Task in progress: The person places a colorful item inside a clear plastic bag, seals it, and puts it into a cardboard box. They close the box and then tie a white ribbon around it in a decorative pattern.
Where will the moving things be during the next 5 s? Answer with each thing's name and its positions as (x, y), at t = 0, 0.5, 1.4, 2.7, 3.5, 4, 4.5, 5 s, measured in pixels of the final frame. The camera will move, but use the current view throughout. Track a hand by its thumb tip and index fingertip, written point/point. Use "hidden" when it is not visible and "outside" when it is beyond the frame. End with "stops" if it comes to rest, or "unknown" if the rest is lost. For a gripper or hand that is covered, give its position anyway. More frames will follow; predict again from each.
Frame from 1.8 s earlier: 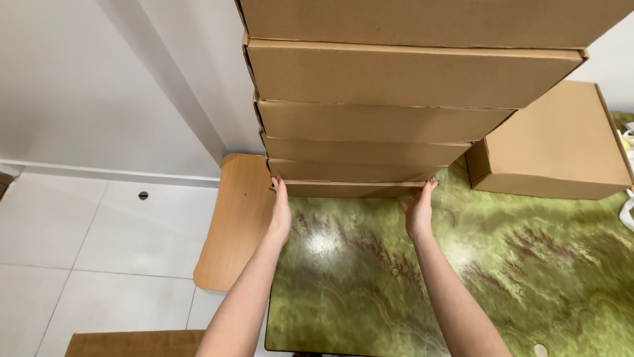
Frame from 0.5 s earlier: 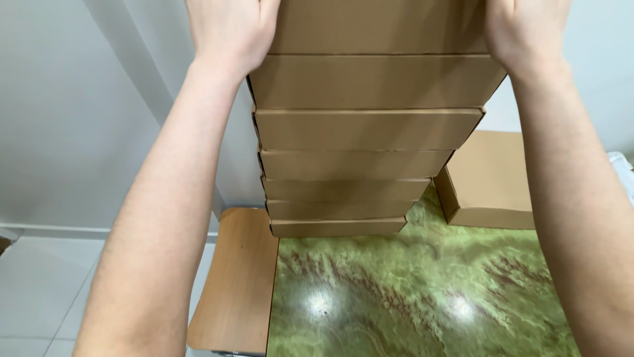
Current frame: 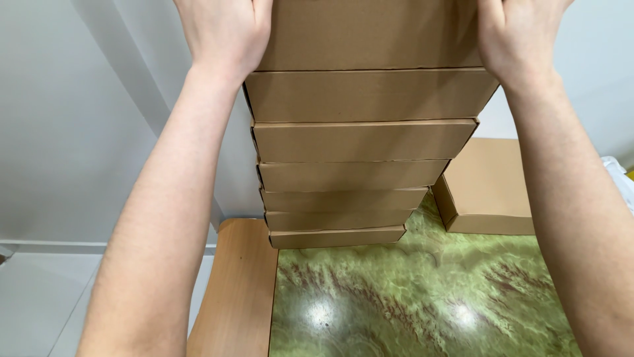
white ribbon: hidden hidden outside outside outside (604, 297) (590, 291) (568, 291)

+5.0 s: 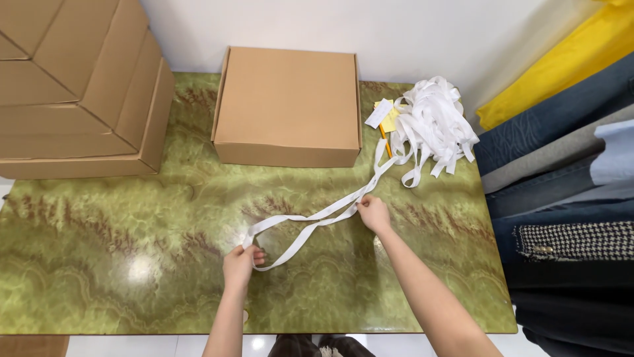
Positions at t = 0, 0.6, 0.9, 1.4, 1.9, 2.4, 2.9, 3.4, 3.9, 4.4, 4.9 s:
white ribbon: (309, 219) (289, 226) (299, 226) (315, 223) (298, 219) (254, 265) (275, 232) (292, 217) (285, 227) (274, 225) (263, 221)
left hand: (257, 250)/(260, 249) (210, 232)/(183, 229) (274, 224)/(266, 209) (312, 225)/(309, 217) (284, 224)/(281, 224) (164, 215)/(131, 209) (225, 239)/(212, 215) (194, 215)/(180, 200) (204, 214)/(196, 201) (207, 233)/(205, 235) (181, 211)/(166, 202)
right hand: (359, 205)/(359, 205) (330, 235)/(335, 240) (345, 203)/(351, 210) (369, 217)/(366, 224) (343, 195)/(360, 195) (347, 206)/(342, 207) (407, 197)/(405, 194) (493, 193)/(493, 191) (433, 202)/(455, 199) (339, 225)/(360, 210) (340, 224)/(361, 207)

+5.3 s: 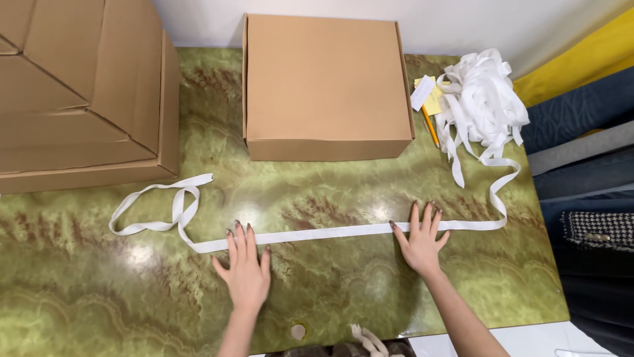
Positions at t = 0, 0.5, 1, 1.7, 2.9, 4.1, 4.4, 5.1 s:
white ribbon: (317, 234) (314, 218) (329, 211) (329, 211) (185, 201) (165, 196) (236, 174) (315, 185)
left hand: (266, 249)/(249, 226) (243, 234)/(226, 212) (248, 121)/(224, 116) (242, 127)/(236, 144) (210, 210)/(194, 223) (140, 158)/(172, 151) (283, 130)/(303, 133) (383, 162)/(371, 186)
right hand: (395, 226)/(415, 205) (383, 206)/(403, 184) (396, 118)/(423, 112) (404, 134)/(409, 134) (346, 207)/(362, 179) (368, 201)/(372, 181) (430, 190)/(444, 182) (423, 203)/(436, 199)

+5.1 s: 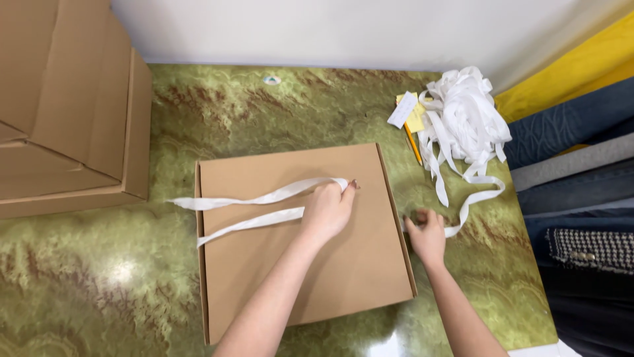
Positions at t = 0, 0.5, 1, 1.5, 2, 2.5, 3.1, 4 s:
white ribbon: (292, 203) (293, 206) (294, 213) (296, 227) (237, 213) (163, 210) (236, 177) (301, 202)
left hand: (358, 184)/(347, 206) (354, 191)/(344, 211) (363, 206)/(362, 218) (370, 233)/(376, 228) (248, 242)/(262, 219) (112, 217)/(139, 192) (273, 180)/(255, 144) (279, 192)/(262, 171)
right hand: (405, 219)/(418, 214) (390, 223)/(398, 223) (431, 234)/(434, 245) (441, 200)/(442, 209) (231, 151)/(244, 161) (106, 161)/(142, 174) (230, 215)/(228, 214) (365, 140)/(361, 163)

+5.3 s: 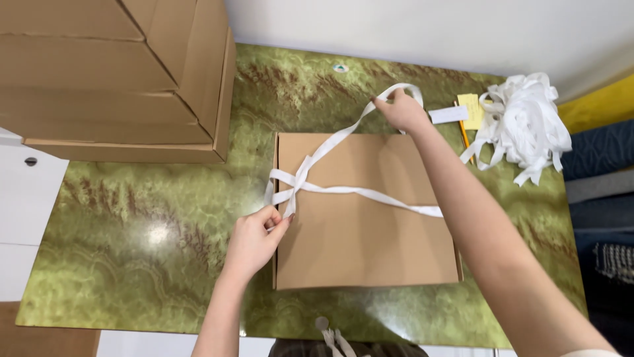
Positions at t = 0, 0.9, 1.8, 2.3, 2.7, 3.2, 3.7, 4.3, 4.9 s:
white ribbon: (315, 183) (303, 222) (334, 307) (332, 304) (342, 273) (341, 260) (340, 250) (353, 201) (355, 203)
left hand: (287, 223)/(278, 230) (319, 327)/(314, 324) outside (268, 355)/(262, 345) (348, 262)/(324, 257) (352, 205)/(350, 207) (357, 193)/(349, 192) (377, 131)/(385, 138) (376, 111)/(376, 119)
right hand: (368, 102)/(387, 101) (330, 231)/(330, 233) (398, 257)/(395, 259) (445, 244)/(444, 243) (479, 234)/(477, 237) (504, 255)/(531, 247) (328, 272)/(344, 270) (339, 249)/(349, 248) (379, 269)/(387, 291)

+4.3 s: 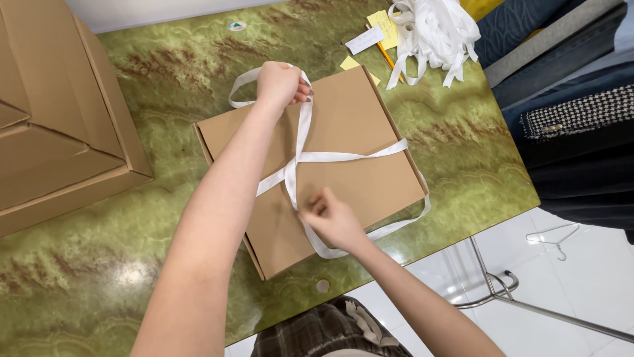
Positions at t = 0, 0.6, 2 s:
brown cardboard box: (309, 169) (309, 169) (333, 178)
white ribbon: (297, 161) (299, 162) (329, 178)
left hand: (292, 79)/(303, 84) (284, 57)/(288, 67) (266, 111)/(269, 120)
right hand: (301, 213)/(311, 207) (345, 215)/(360, 232) (409, 204)/(409, 217)

